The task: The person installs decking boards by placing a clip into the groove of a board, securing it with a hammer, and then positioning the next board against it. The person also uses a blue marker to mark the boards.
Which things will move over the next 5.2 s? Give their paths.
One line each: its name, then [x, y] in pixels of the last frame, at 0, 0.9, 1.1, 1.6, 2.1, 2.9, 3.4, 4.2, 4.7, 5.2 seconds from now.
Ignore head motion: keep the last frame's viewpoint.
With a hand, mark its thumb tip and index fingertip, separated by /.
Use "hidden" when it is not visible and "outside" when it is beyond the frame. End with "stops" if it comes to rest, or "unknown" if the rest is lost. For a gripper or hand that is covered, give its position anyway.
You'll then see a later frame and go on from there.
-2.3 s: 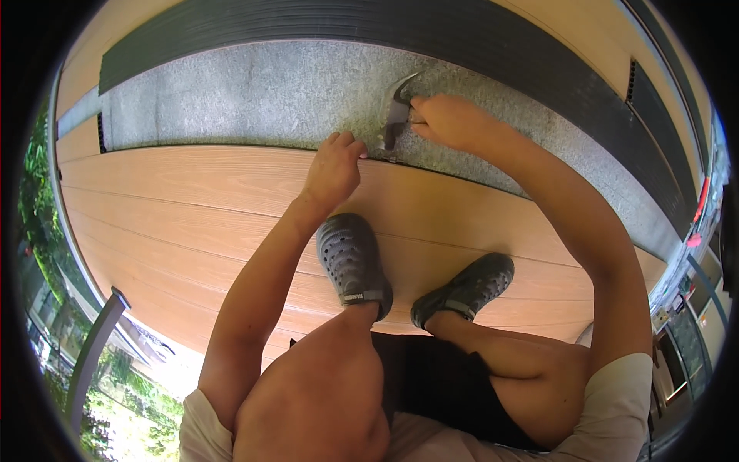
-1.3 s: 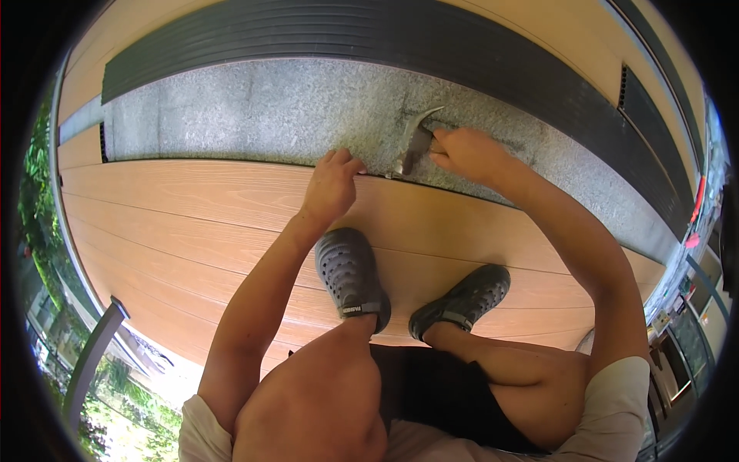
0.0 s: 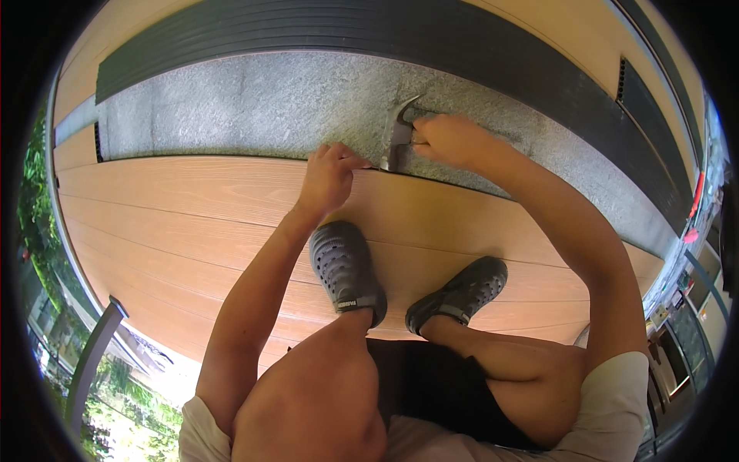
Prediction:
claw hammer with wooden handle: [406, 133] [422, 131] [419, 133] [399, 120] [412, 126] [503, 164] [536, 276] [515, 276] [515, 274] [516, 268]
left hand: [342, 166]/[364, 160] [348, 166]/[370, 163] [348, 165]/[370, 162] [345, 163]/[351, 150] [347, 164]/[354, 157] [340, 155]/[347, 145] [321, 137]/[327, 119] [312, 127]/[317, 114] [315, 131]/[321, 115] [315, 134]/[320, 117]
right hand: [420, 147]/[428, 134] [430, 150]/[436, 140] [429, 149]/[437, 140] [408, 146]/[416, 136] [420, 146]/[429, 135] [486, 165]/[497, 157] [529, 264]/[531, 269] [514, 262]/[525, 270] [514, 264]/[527, 269] [471, 266]/[475, 265]

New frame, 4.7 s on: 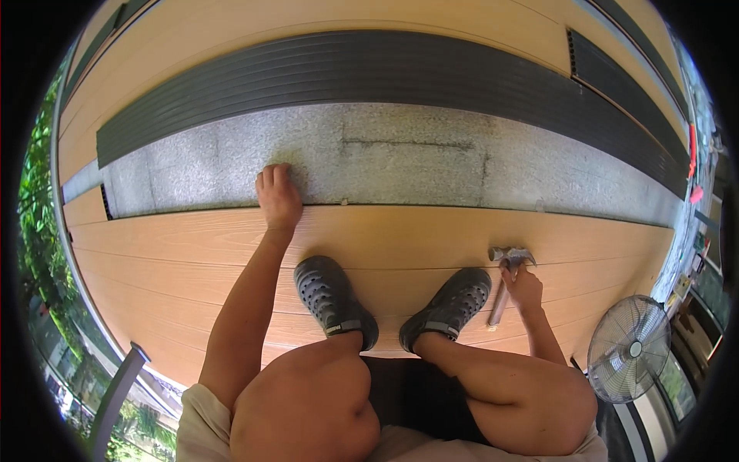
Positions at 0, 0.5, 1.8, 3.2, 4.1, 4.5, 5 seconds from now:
left hand: [286, 180]/[288, 165] [287, 182]/[288, 167] [294, 188]/[297, 179] [343, 285]/[351, 273] [336, 286]/[335, 280] [241, 261]/[238, 249] outside
right hand: [502, 270]/[518, 272] [451, 279]/[456, 278] [431, 289]/[435, 284] [440, 287]/[443, 282] [429, 283]/[429, 275] [516, 278]/[507, 273] outside

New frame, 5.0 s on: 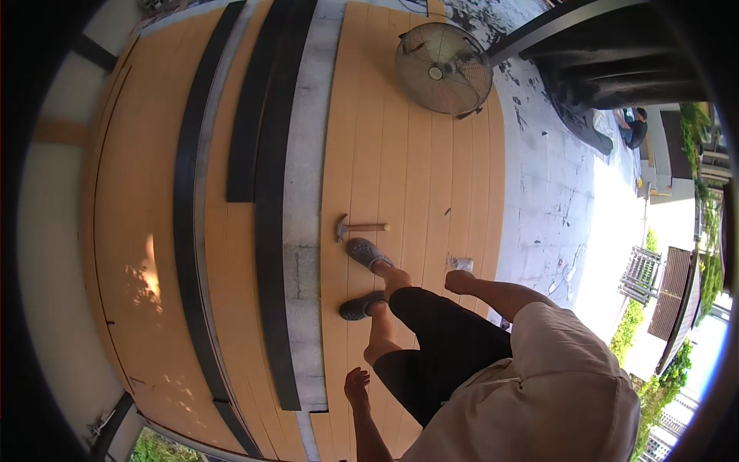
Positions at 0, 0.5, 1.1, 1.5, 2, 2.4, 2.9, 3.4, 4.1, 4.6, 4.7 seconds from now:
left hand: [358, 371]/[360, 367] [337, 386]/[340, 381] [318, 419]/[323, 420] [366, 396]/[365, 392] [384, 414]/[387, 416] [391, 404]/[392, 403] [374, 390]/[376, 392] [378, 375]/[380, 377] [396, 375]/[394, 373] [393, 321]/[390, 321] [404, 326]/[399, 325]
right hand: [450, 286]/[454, 285] [476, 316]/[476, 319] [475, 375]/[471, 374] [500, 377]/[496, 378] [530, 332]/[527, 332] [518, 354]/[514, 353] [508, 370]/[503, 370] [498, 370]/[494, 370] [521, 356]/[515, 356] [502, 394]/[496, 394] [496, 398]/[491, 397]

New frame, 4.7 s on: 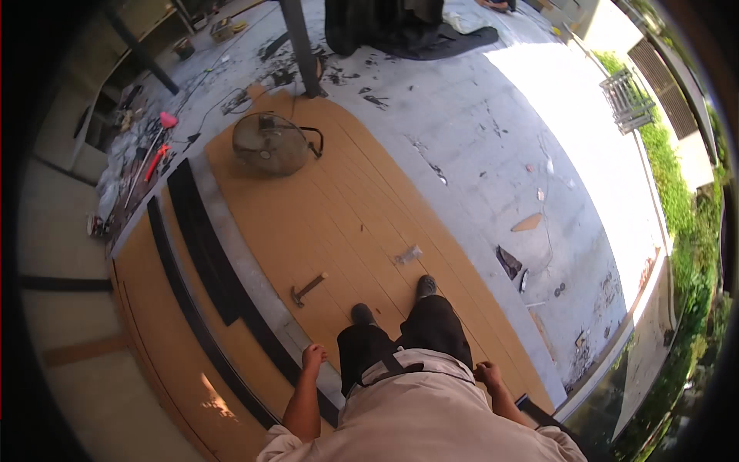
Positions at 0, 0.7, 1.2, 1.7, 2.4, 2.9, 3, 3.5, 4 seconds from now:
left hand: [322, 344]/[323, 346] [385, 348]/[385, 350] [403, 374]/[406, 374] [433, 393]/[434, 390] [395, 448]/[396, 443] [361, 453]/[365, 448] [349, 456]/[353, 452] outside outside
right hand: [477, 363]/[474, 364] [456, 212]/[458, 215] [382, 239]/[383, 239] [402, 250]/[405, 247] [318, 360]/[321, 356] [308, 361]/[312, 357] [299, 363]/[302, 361] [194, 439]/[195, 436] [187, 443]/[188, 440]

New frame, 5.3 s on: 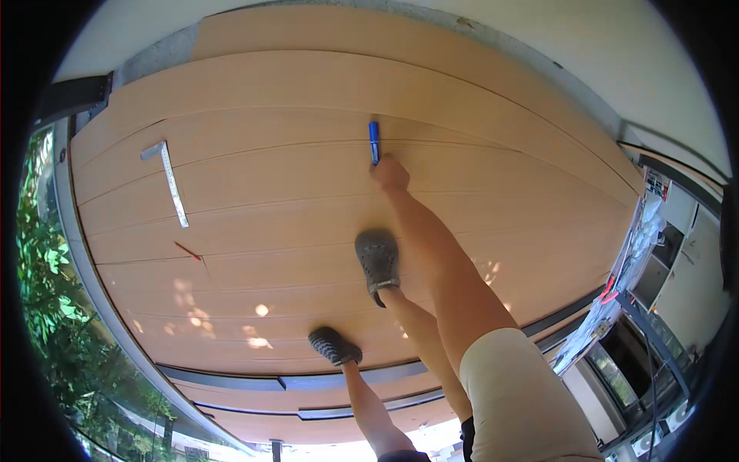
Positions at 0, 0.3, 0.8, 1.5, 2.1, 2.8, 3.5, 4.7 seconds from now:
blue marker: [374, 141] [372, 262] outside outside outside outside outside [429, 413]
blue marker cap: [375, 159] [364, 286] [356, 429] outside outside [470, 447] [418, 437] [338, 398]
left hand: [403, 458]/[387, 460] [383, 456]/[375, 458] outside outside outside outside outside [356, 409]/[354, 409]
right hand: [366, 166]/[374, 167] [358, 296]/[364, 289] outside outside outside outside outside [423, 406]/[424, 403]

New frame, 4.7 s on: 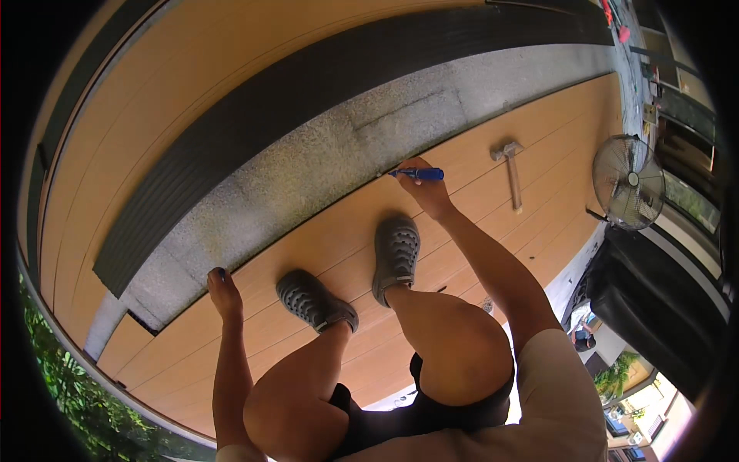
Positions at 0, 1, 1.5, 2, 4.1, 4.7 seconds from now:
blue marker: [419, 174] [398, 170] [398, 171] [417, 168] [545, 429] [685, 317]
right hand: [397, 178]/[399, 171] [382, 172]/[387, 168] [382, 173]/[386, 169] [397, 168]/[399, 166] [545, 426]/[535, 432] [689, 311]/[685, 307]

